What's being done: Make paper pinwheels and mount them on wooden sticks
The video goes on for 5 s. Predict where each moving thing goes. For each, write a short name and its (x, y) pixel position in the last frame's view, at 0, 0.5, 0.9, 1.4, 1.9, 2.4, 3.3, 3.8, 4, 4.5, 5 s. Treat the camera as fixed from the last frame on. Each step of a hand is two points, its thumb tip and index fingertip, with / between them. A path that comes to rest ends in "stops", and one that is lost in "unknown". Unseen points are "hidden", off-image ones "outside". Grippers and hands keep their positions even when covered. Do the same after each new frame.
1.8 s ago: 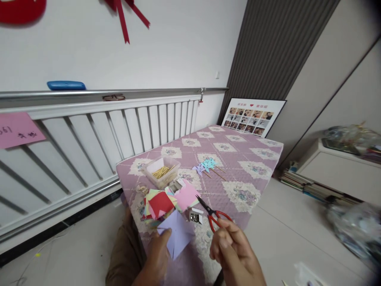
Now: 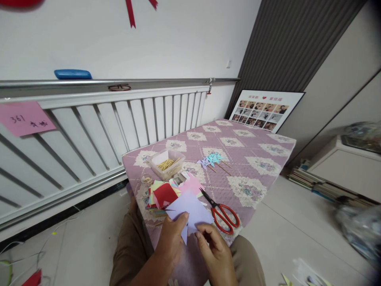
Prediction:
lavender paper square: (190, 212) (191, 213) (192, 213) (193, 214) (192, 213) (198, 223) (197, 226) (201, 216) (198, 216) (196, 216) (190, 207)
right hand: (198, 232)/(196, 231) (197, 226)/(198, 235) (199, 224)/(201, 234) (199, 223)/(201, 234) (199, 228)/(201, 235) (201, 223)/(197, 217) (193, 224)/(191, 220) (202, 216)/(200, 212) (200, 216)/(196, 212) (197, 215)/(195, 211) (205, 226)/(208, 221)

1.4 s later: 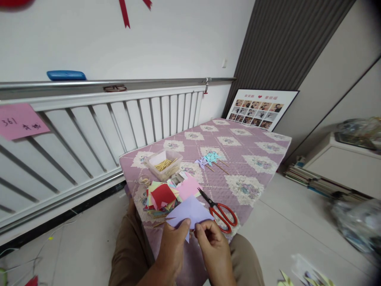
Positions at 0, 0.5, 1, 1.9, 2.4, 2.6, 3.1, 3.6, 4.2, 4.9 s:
lavender paper square: (190, 214) (189, 213) (195, 223) (194, 226) (198, 216) (196, 216) (193, 216) (187, 207) (190, 211) (189, 213)
left hand: (189, 218)/(188, 214) (188, 217)/(186, 217) (187, 225)/(190, 219) (185, 227)/(188, 226) (178, 217)/(177, 216) (192, 224)/(192, 222) (194, 217)/(196, 217) (188, 207)/(188, 205) (190, 213)/(192, 209) unknown
right hand: (196, 223)/(199, 234) (196, 229)/(199, 235) (198, 224)/(194, 217) (190, 225)/(188, 220) (199, 216)/(197, 212) (197, 216)/(194, 212) (194, 215)/(192, 211) (203, 227)/(205, 221) (197, 232)/(194, 224) (197, 224)/(198, 235)

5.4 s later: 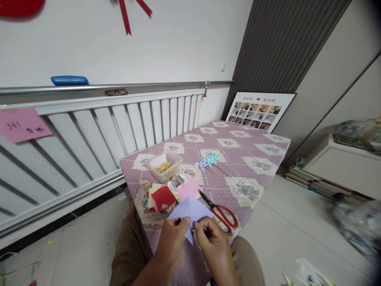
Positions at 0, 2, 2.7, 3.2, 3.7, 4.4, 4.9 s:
lavender paper square: (190, 214) (187, 233) (185, 233) (186, 234) (187, 237) (187, 239) (186, 241)
left hand: (191, 216)/(192, 222) (178, 228)/(177, 223) (181, 235)/(181, 233) (184, 233)/(181, 235) (186, 232)/(184, 239) stops
right hand: (196, 221)/(199, 234) (181, 233)/(180, 228) (184, 233)/(182, 225) (186, 237)/(184, 230) (196, 235)/(195, 235) (192, 232)/(193, 239) (190, 231)/(193, 239)

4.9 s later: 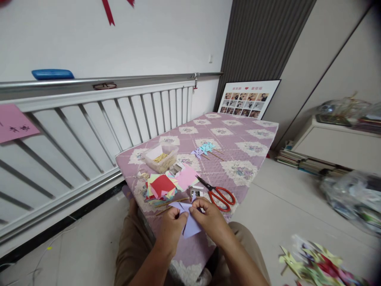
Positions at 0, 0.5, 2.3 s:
right hand: (191, 207)/(194, 213) (201, 209)/(201, 204) (189, 217)/(191, 227)

